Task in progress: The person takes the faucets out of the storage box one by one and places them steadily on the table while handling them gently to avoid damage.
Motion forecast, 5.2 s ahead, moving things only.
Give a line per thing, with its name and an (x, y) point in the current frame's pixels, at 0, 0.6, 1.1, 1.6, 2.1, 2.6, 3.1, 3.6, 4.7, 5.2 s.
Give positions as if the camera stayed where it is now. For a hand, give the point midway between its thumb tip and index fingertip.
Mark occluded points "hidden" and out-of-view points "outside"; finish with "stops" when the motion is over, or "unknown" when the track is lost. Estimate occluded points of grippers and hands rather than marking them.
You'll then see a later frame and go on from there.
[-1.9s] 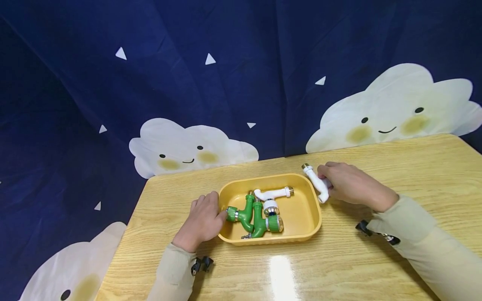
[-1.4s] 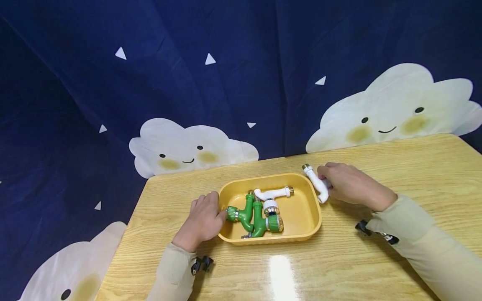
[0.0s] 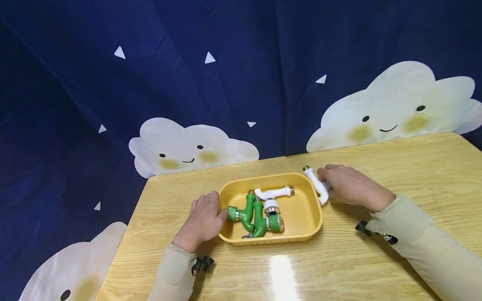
right hand: (326, 187) (325, 189) (326, 189) (326, 190) (326, 190) (328, 189) (327, 185) (326, 184) (320, 177) (318, 178)

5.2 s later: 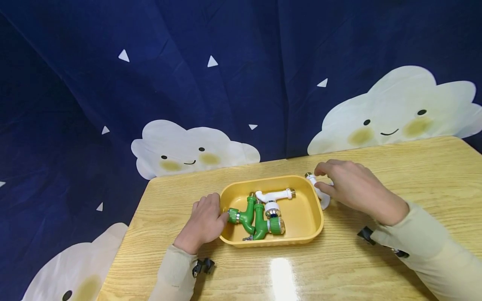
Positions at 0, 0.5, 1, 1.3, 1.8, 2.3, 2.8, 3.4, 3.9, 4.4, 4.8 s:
right hand: (319, 180) (316, 181) (312, 183) (309, 186) (305, 192) (300, 197) (294, 203) (289, 207) (284, 214) (282, 216) (279, 220)

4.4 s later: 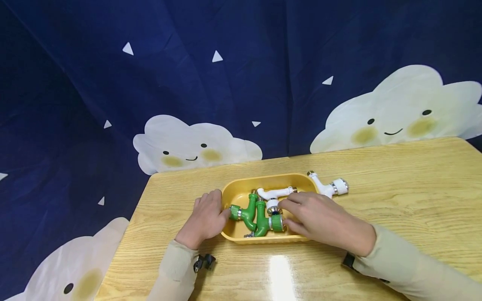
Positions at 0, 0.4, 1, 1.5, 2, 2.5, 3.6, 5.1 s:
right hand: (284, 214) (281, 217) (277, 222) (277, 225) (278, 227) (277, 229) (277, 231) (274, 226)

